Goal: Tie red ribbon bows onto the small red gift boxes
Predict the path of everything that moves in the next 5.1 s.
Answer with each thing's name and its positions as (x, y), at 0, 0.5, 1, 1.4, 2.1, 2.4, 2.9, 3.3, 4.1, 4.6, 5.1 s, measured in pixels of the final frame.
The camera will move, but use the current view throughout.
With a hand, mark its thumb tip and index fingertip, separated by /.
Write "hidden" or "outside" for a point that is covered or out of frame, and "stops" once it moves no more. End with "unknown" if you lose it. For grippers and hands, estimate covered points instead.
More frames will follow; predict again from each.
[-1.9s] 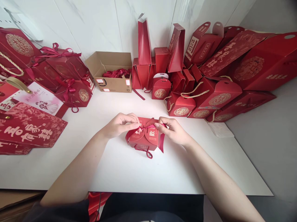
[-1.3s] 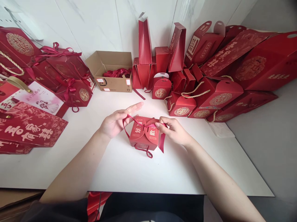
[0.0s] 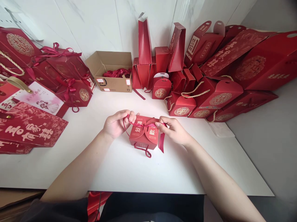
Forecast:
red satin ribbon: (145, 125) (145, 125) (146, 128) (150, 127) (150, 124) (151, 124) (150, 124) (147, 124) (148, 128) (147, 126) (146, 125)
left hand: (128, 113)/(122, 122) (128, 116)/(122, 124) (139, 129)/(129, 134) (139, 131)/(131, 137) (146, 128)/(149, 128) (147, 127)/(148, 126) (147, 129)/(150, 129) (148, 128)/(148, 125) (146, 133)/(149, 125) (146, 132)/(148, 125) (145, 131)/(144, 126)
right hand: (156, 123)/(165, 130) (156, 123)/(165, 129) (157, 123)/(168, 131) (159, 122)/(170, 129) (158, 119)/(162, 126) (158, 120)/(162, 126) (157, 119)/(161, 126) (156, 120)/(160, 127) (154, 132)/(147, 131) (159, 122)/(163, 130) (152, 127)/(156, 130)

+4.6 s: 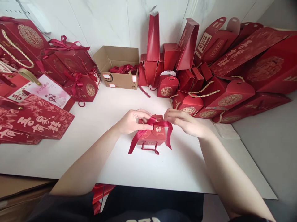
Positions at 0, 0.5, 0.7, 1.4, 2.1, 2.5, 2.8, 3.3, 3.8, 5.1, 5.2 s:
small red gift box with cord handles: (151, 131) (152, 130) (150, 131) (150, 132) (152, 132) (152, 131) (155, 126) (158, 126) (158, 127) (154, 128) (154, 128)
left hand: (153, 129)/(155, 122) (152, 127)/(151, 123) (151, 127)/(151, 122) (150, 130)/(150, 126) (150, 127)/(149, 123) (153, 134)/(154, 117) (139, 114)/(141, 104) (156, 122)/(155, 117) (155, 123)/(157, 121) (147, 124)/(135, 129) (145, 126)/(134, 131)
right hand: (167, 119)/(170, 127) (159, 124)/(164, 127) (155, 130)/(160, 130) (151, 139)/(161, 134) (158, 121)/(163, 129) (160, 121)/(162, 124) (164, 117)/(167, 122) (163, 115)/(167, 121) (162, 116)/(165, 121) (164, 117)/(169, 124) (163, 117)/(169, 124)

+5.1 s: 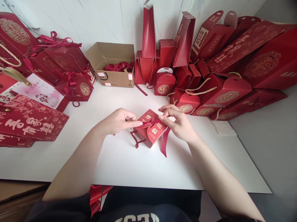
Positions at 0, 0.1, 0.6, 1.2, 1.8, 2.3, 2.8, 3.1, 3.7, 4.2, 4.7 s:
small red gift box with cord handles: (150, 128) (150, 128) (148, 133) (148, 133) (148, 134) (149, 133) (149, 133) (149, 133) (148, 132) (148, 132) (149, 135)
left hand: (142, 124)/(130, 129) (141, 126)/(130, 132) (149, 132)/(151, 132) (151, 128)/(151, 124) (153, 130)/(153, 126) (152, 123)/(154, 123) (152, 126)/(153, 125) (153, 127)/(153, 124) (139, 124)/(137, 130) (139, 130)/(130, 136) (151, 131)/(154, 130)
right hand: (159, 116)/(165, 123) (159, 117)/(166, 124) (156, 118)/(163, 124) (166, 127)/(164, 128) (155, 125)/(147, 122) (155, 123)/(152, 118) (156, 120)/(155, 123) (152, 128)/(156, 128) (168, 121)/(166, 126) (159, 123)/(166, 131) (159, 122)/(166, 127)

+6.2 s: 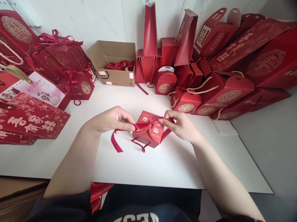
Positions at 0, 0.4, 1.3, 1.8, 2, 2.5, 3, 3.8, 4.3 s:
left hand: (137, 129)/(135, 132) (149, 119)/(153, 118) (153, 128)/(154, 122) (154, 131)/(153, 126) (155, 126)/(155, 124) (154, 128)/(156, 121) (154, 122)/(155, 123) (152, 121)/(145, 121) (152, 122)/(145, 122)
right hand: (160, 119)/(168, 125) (160, 119)/(167, 125) (160, 125)/(154, 126) (154, 123)/(150, 122) (153, 122)/(154, 120) (155, 124)/(155, 123) (154, 122)/(154, 121) (153, 123)/(152, 115) (153, 122)/(152, 121)

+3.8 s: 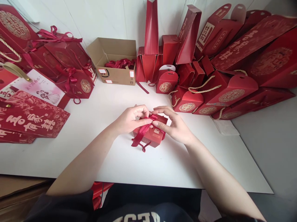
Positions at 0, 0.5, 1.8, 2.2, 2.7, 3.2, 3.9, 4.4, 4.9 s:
left hand: (153, 120)/(146, 120) (153, 122)/(146, 121) (152, 121)/(146, 121) (152, 120)/(145, 121) (152, 121)/(146, 122) (152, 119)/(145, 121) (151, 126)/(153, 124) (149, 121)/(155, 124) (149, 120)/(156, 119)
right hand: (154, 122)/(153, 114) (154, 122)/(153, 120) (155, 124)/(153, 122) (157, 122)/(156, 123) (152, 125)/(152, 120) (157, 123)/(153, 126) (157, 125)/(154, 121) (157, 124)/(155, 122) (156, 121)/(153, 124)

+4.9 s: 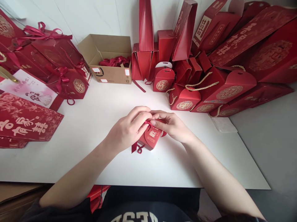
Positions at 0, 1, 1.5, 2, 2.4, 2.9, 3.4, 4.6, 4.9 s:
red satin ribbon: (149, 123) (148, 125) (150, 127) (148, 126) (148, 122) (150, 126) (142, 132) (147, 128) (147, 128)
left hand: (145, 121)/(152, 119) (143, 121)/(141, 126) (142, 128)/(135, 134) (131, 130)/(128, 133) (141, 123)/(139, 121) (141, 142)/(147, 148) (133, 129)/(138, 127) (137, 129)/(139, 127) (138, 130)/(135, 133)
right hand: (152, 121)/(149, 125) (150, 124)/(151, 126) (154, 122)/(157, 126) (158, 119)/(162, 122) (158, 114)/(156, 119) (153, 121)/(152, 121) (155, 142)/(141, 136) (159, 118)/(155, 120) (154, 120)/(151, 117)

